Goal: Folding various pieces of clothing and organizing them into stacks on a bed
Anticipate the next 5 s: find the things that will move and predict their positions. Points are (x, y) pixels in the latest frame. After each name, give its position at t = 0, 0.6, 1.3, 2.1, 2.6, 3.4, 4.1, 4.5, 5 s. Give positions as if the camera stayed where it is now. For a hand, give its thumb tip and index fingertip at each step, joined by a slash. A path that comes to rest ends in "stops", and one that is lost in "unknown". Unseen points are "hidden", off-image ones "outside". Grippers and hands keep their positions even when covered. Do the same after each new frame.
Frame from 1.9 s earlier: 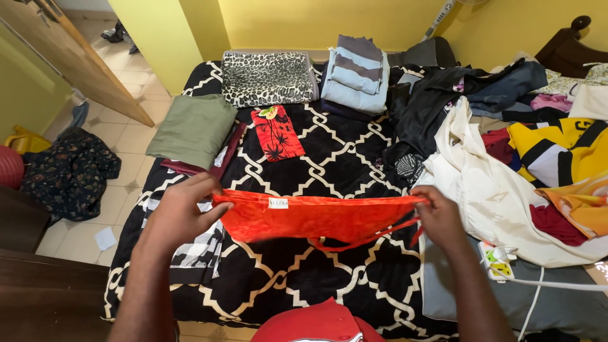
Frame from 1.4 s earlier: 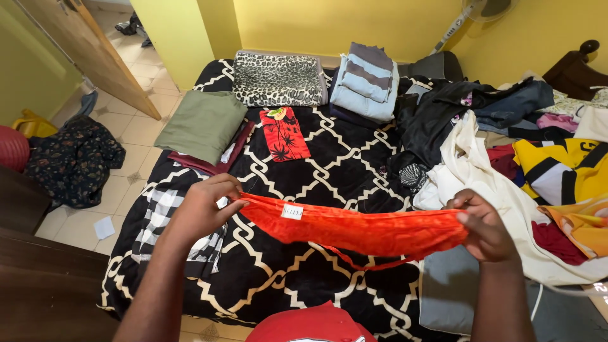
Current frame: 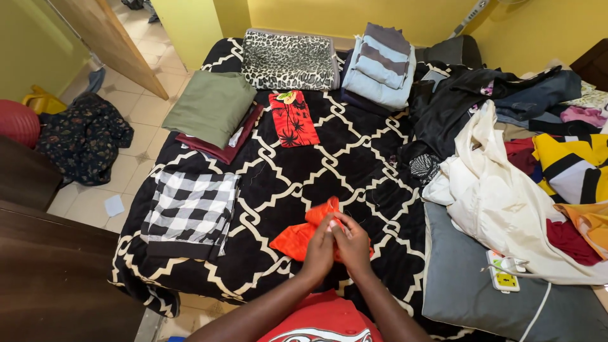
orange patterned top with straps: (304, 237) (333, 249) (354, 236) (339, 202) (338, 185) (321, 224) stops
left hand: (330, 229)/(332, 213) (325, 243)/(328, 197) (319, 224)/(333, 222) (323, 163)/(326, 161) (306, 215)/(311, 206) (279, 271)/(286, 268) stops
right hand: (332, 223)/(331, 212) (369, 254)/(352, 240) (418, 241)/(407, 228) (396, 181)/(390, 166) (371, 232)/(369, 221) (404, 301)/(397, 298) (436, 295)/(429, 295) (418, 275)/(413, 268) (354, 210)/(343, 204)

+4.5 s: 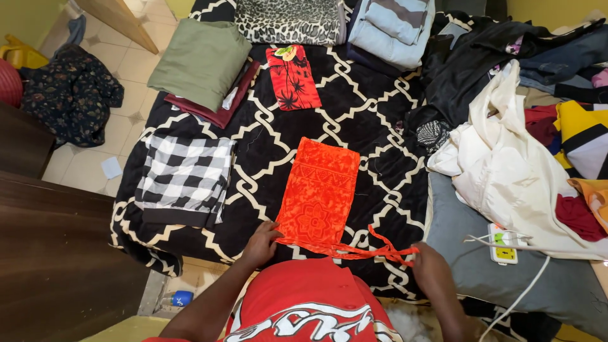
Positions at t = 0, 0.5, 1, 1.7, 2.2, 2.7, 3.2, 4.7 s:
orange patterned top with straps: (319, 195) (317, 197) (315, 198) (320, 196) (316, 194) (312, 198) (319, 194) (322, 211)
left hand: (274, 242)/(282, 236) (276, 243)/(282, 239) (275, 239)/(282, 237) (318, 228)/(317, 221) (319, 257)/(324, 241) (321, 250)/(330, 236) (287, 231)/(280, 213) (289, 240)/(284, 237)
right hand: (417, 251)/(413, 244) (355, 186)/(343, 180) (350, 189)/(331, 186) (367, 252)/(366, 251) (361, 225)/(363, 214) (329, 199)/(323, 177) (321, 261)/(321, 233) (348, 252)/(357, 253)

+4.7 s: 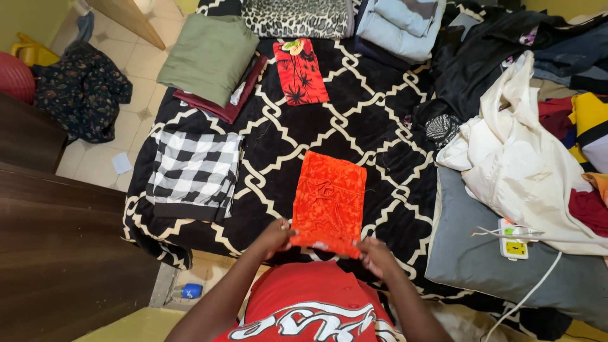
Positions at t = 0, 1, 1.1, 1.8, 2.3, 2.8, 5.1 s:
orange patterned top with straps: (329, 202) (333, 187) (332, 188) (331, 190) (326, 191) (308, 79) (301, 79)
left hand: (296, 231)/(291, 228) (309, 188)/(298, 184) (310, 184)/(303, 180) (319, 168)/(318, 166) (308, 158)/(314, 160) (285, 42)/(279, 20) unknown
right hand: (355, 243)/(364, 244) (358, 197)/(365, 201) (354, 193)/(363, 195) (351, 177)/(352, 174) (347, 167)/(346, 165) (314, 113)/(319, 116) (582, 162)/(585, 160)

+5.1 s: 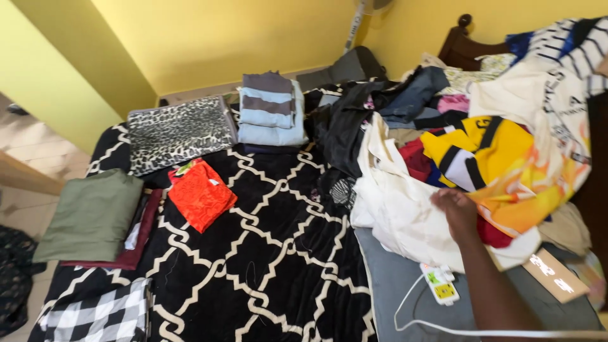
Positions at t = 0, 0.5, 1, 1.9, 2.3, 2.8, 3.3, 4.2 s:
red jersey with white trim: (414, 159) (415, 156) (428, 80) (253, 308) (270, 332) (267, 323) (273, 340) (252, 331)
right hand: (438, 195)/(440, 192) (410, 168)/(416, 162) (416, 96)/(410, 79) outside (273, 327)/(277, 317) outside (274, 315)/(278, 302) (255, 285)/(250, 271)

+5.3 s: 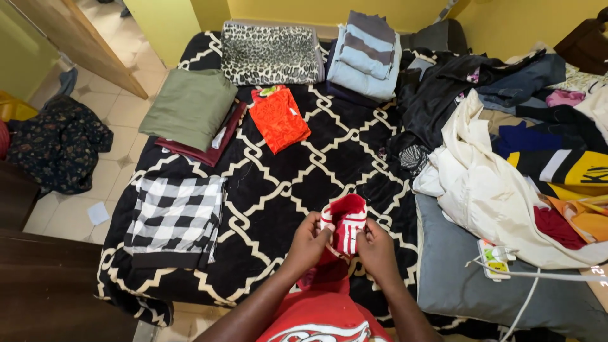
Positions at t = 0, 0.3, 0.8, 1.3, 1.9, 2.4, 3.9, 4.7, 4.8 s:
red jersey with white trim: (340, 237) (334, 242) (332, 240) (323, 247) (335, 214) (339, 163) (329, 156) (358, 69) (361, 63)
left hand: (332, 226)/(331, 226) (338, 227)/(334, 227) (339, 230)/(336, 226) (328, 250)/(335, 202) (354, 179)/(355, 163) (389, 108)/(369, 84) (259, 73)/(255, 64) outside outside
right hand: (359, 233)/(353, 235) (340, 232)/(336, 224) (336, 237)/(330, 225) (340, 244)/(328, 241) (354, 208)/(359, 185) (326, 209)/(333, 202) (480, 152)/(473, 147) (536, 41)/(521, 31) (545, 52)/(533, 39)

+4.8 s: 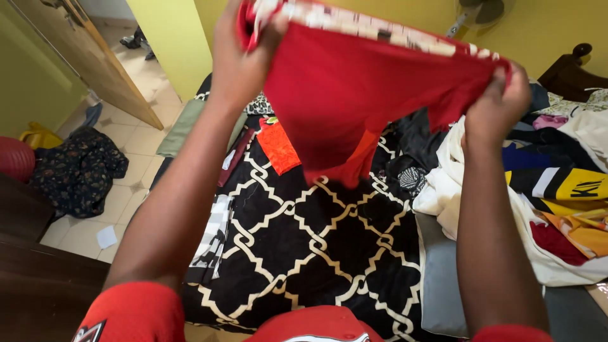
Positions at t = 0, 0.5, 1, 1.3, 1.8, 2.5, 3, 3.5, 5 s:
red jersey with white trim: (347, 85) (313, 240) (302, 248) (299, 244) (297, 239) (299, 238) (304, 237) stops
left hand: (285, 23)/(271, 26) (258, 305)/(263, 300) (253, 340)/(258, 336) (253, 341)/(259, 336) (250, 336)/(252, 331) (259, 313)/(261, 315) (290, 225)/(290, 219) (279, 264)/(273, 260) (305, 273)/(306, 271)
right hand: (499, 77)/(488, 67) (388, 301)/(378, 294) (374, 318)/(370, 322) (309, 279)/(298, 274) outside/(290, 298) (304, 331)/(291, 333) (318, 265)/(327, 255) (324, 279)/(333, 275) (316, 300)/(300, 289)

